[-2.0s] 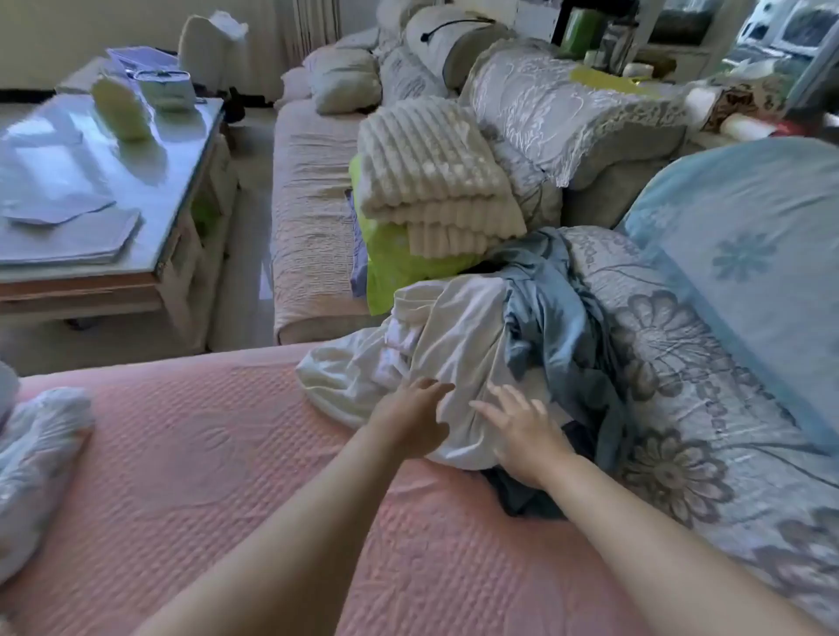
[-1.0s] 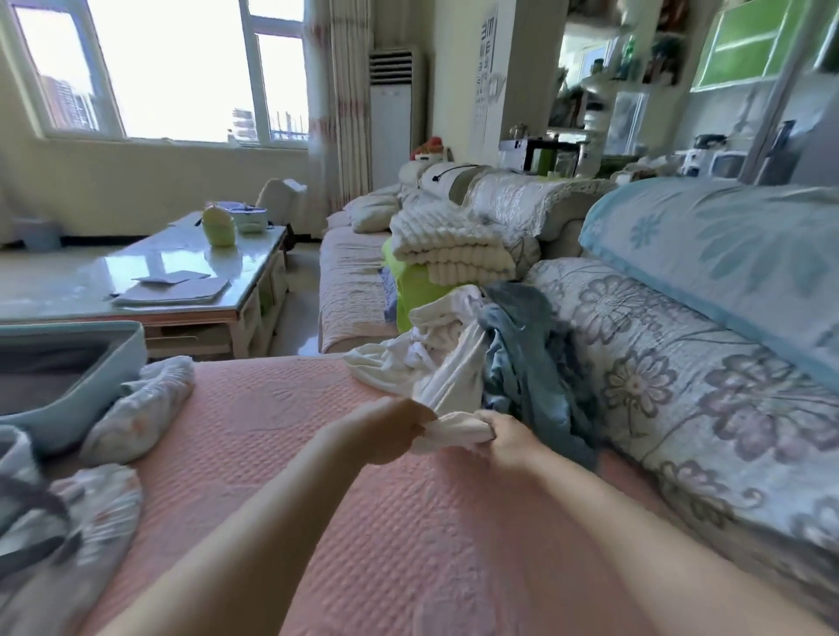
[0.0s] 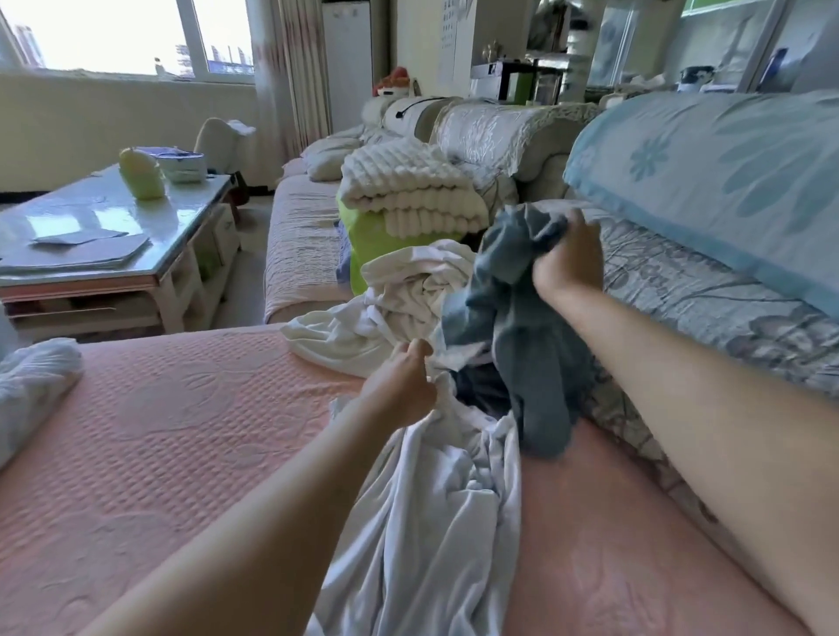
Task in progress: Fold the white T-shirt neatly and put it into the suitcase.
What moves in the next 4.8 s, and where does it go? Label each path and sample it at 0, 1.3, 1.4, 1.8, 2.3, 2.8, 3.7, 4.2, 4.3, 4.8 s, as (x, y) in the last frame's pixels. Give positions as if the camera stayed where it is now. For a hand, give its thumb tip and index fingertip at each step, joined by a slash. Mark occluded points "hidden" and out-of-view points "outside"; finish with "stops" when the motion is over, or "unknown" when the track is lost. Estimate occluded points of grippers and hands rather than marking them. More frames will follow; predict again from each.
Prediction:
white printed T-shirt: (433, 505) (226, 630) (190, 618) (188, 622) outside outside outside (165, 585) (129, 562) (41, 545)
left hand: (425, 382)/(429, 350) (198, 628)/(221, 595) outside outside/(202, 616) outside (24, 633)/(63, 614) outside/(41, 629) (118, 493)/(136, 451) outside/(203, 572) outside
right hand: (547, 251)/(551, 227) outside/(300, 537) outside/(304, 550) (312, 599)/(322, 624) outside outside (146, 551)/(147, 594) (191, 437)/(215, 372) (208, 496)/(184, 461) (170, 558)/(135, 480)

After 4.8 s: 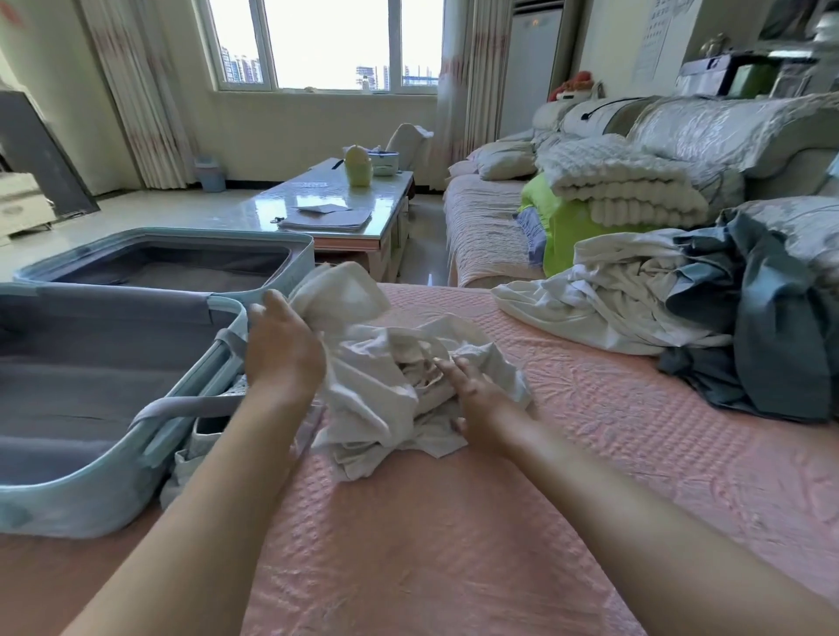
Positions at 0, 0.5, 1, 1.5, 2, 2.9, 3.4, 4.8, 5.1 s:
white printed T-shirt: (393, 380) (411, 391) (421, 479) (392, 490) (379, 481) (428, 540) (459, 507) (519, 474) (542, 429)
left hand: (301, 328)/(280, 310) (372, 411)/(406, 389) (424, 483)/(407, 460) (301, 460)/(301, 461) (402, 619)/(438, 582) (382, 439)/(406, 409) (414, 386)/(435, 379) (448, 376)/(453, 375) (473, 344)/(465, 305)
right hand: (458, 419)/(438, 359) (490, 428)/(471, 382) (478, 470)/(453, 474) (462, 559)/(488, 560) (457, 510)/(426, 501) (464, 425)/(436, 418) (551, 406)/(538, 411) (552, 335)/(557, 348) (587, 341)/(610, 308)

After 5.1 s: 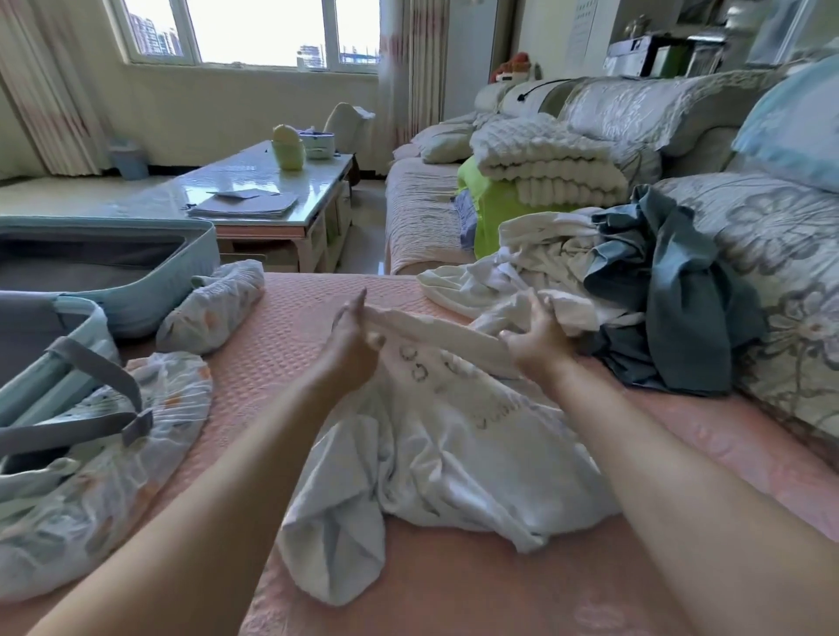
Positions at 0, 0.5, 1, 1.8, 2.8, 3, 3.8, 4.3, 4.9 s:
white printed T-shirt: (452, 426) (432, 413) (435, 414) (438, 399) (437, 414) (456, 426) (460, 472) (443, 482) (444, 472)
left hand: (376, 338)/(367, 295) (334, 473)/(348, 432) (418, 458)/(434, 458) (459, 426)/(477, 423) (499, 432)/(505, 429) (488, 379)/(492, 383) (411, 556)/(455, 560) outside (417, 586)/(422, 559)
right hand: (497, 328)/(522, 291) (418, 533)/(414, 465) (478, 485)/(477, 441) (521, 464)/(522, 429) (571, 504)/(546, 437) (585, 424)/(570, 438) (597, 611)/(578, 622) (581, 508)/(583, 507) outside/(533, 611)

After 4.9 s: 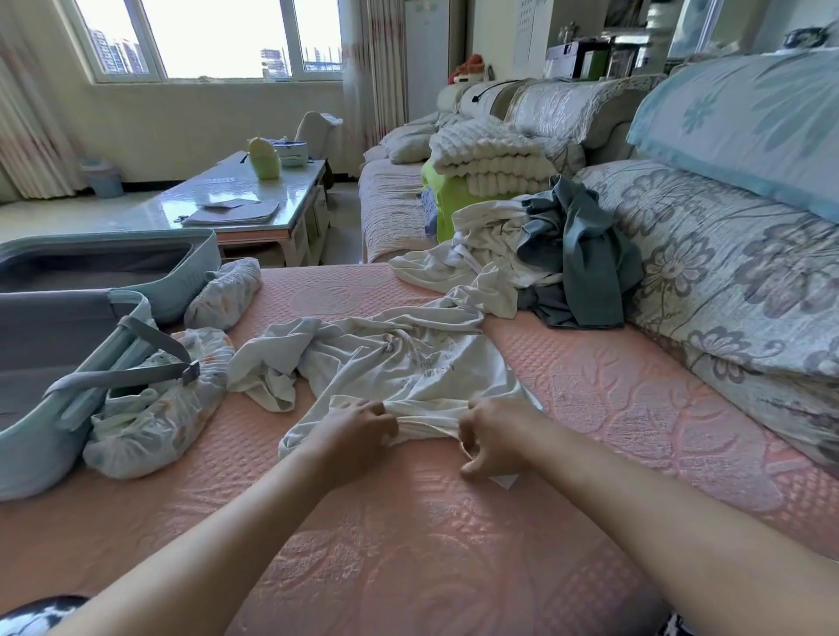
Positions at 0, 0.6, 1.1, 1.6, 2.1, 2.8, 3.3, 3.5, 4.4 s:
white printed T-shirt: (406, 374) (406, 401) (420, 403) (428, 415) (427, 398) (428, 392) (442, 385) (435, 389) (420, 394)
left hand: (394, 442)/(397, 431) (296, 496)/(298, 503) (354, 423)/(386, 410) (421, 379)/(437, 385) (436, 330)/(439, 328) (418, 313)/(417, 315) (451, 299)/(469, 271) (475, 339)/(469, 326) (353, 327)/(366, 321)
right hand: (460, 474)/(468, 450) (545, 458)/(538, 469) (523, 427)/(496, 427) (507, 369)/(491, 374) (491, 314)/(480, 308) (529, 272)/(519, 266) (551, 296)/(545, 281) (499, 332)/(491, 324) (425, 310)/(415, 316)

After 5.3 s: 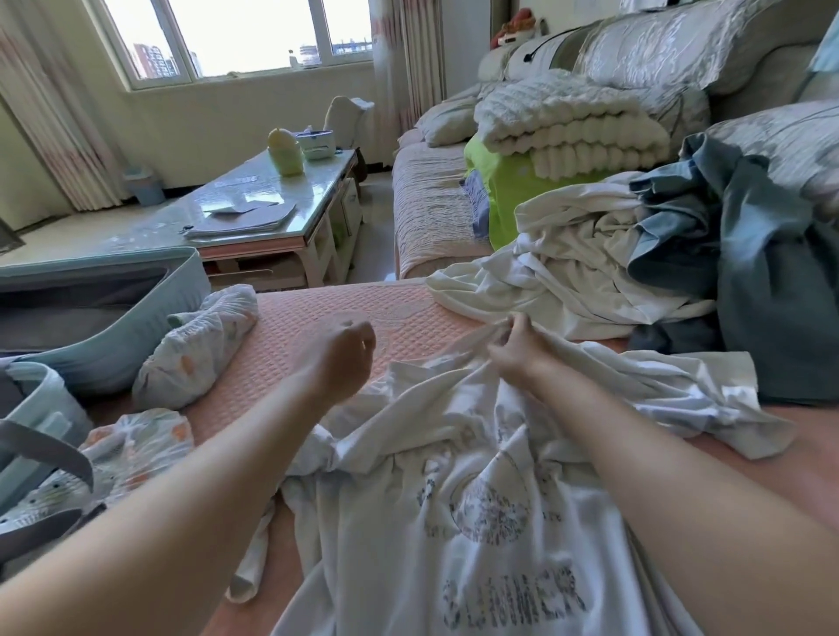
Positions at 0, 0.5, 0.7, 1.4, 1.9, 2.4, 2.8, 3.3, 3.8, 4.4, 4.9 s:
white printed T-shirt: (472, 511) (456, 519) (442, 503) (411, 551) (387, 630) outside outside outside outside outside outside
left hand: (365, 337)/(371, 346) (312, 402)/(311, 412) (274, 336)/(284, 350) (306, 530)/(280, 543) outside/(114, 618) outside outside outside outside outside outside
right hand: (496, 342)/(507, 322) (399, 365)/(407, 361) (408, 321)/(407, 329) (330, 466)/(348, 466) (372, 559)/(364, 549) outside outside outside outside outside outside

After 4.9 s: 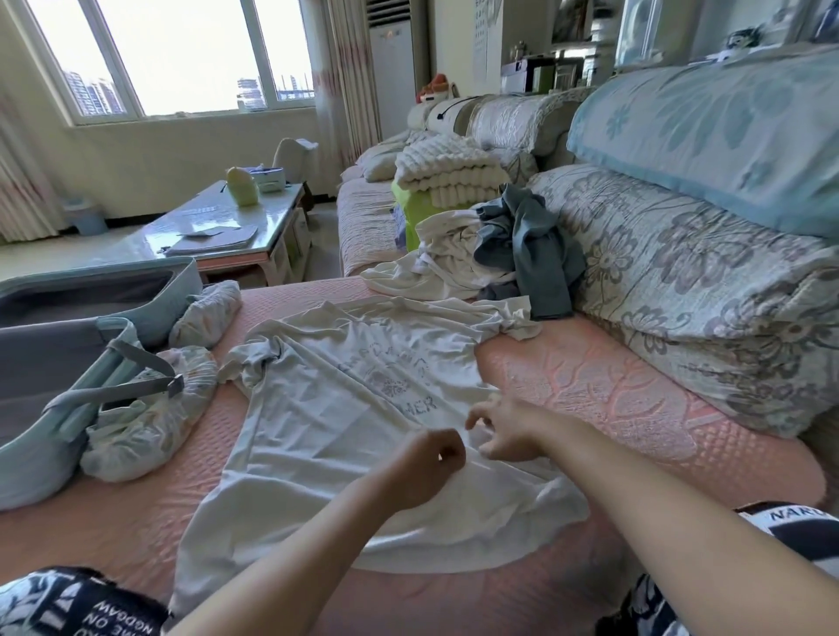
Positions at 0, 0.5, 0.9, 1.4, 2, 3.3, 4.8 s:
white printed T-shirt: (374, 426) (396, 414) (383, 381) (392, 387) (399, 402) (361, 381) (347, 407)
left hand: (456, 459)/(460, 466) (461, 356)/(473, 361) (483, 339)/(479, 328) (475, 315)/(483, 318) (341, 310)/(345, 312) (257, 317)/(263, 302) (302, 478)/(314, 486)
right hand: (485, 451)/(468, 438) (512, 345)/(499, 348) (508, 326)/(489, 315) (521, 302)/(516, 310) (421, 298)/(421, 304) (322, 327)/(326, 311) (401, 496)/(396, 480)

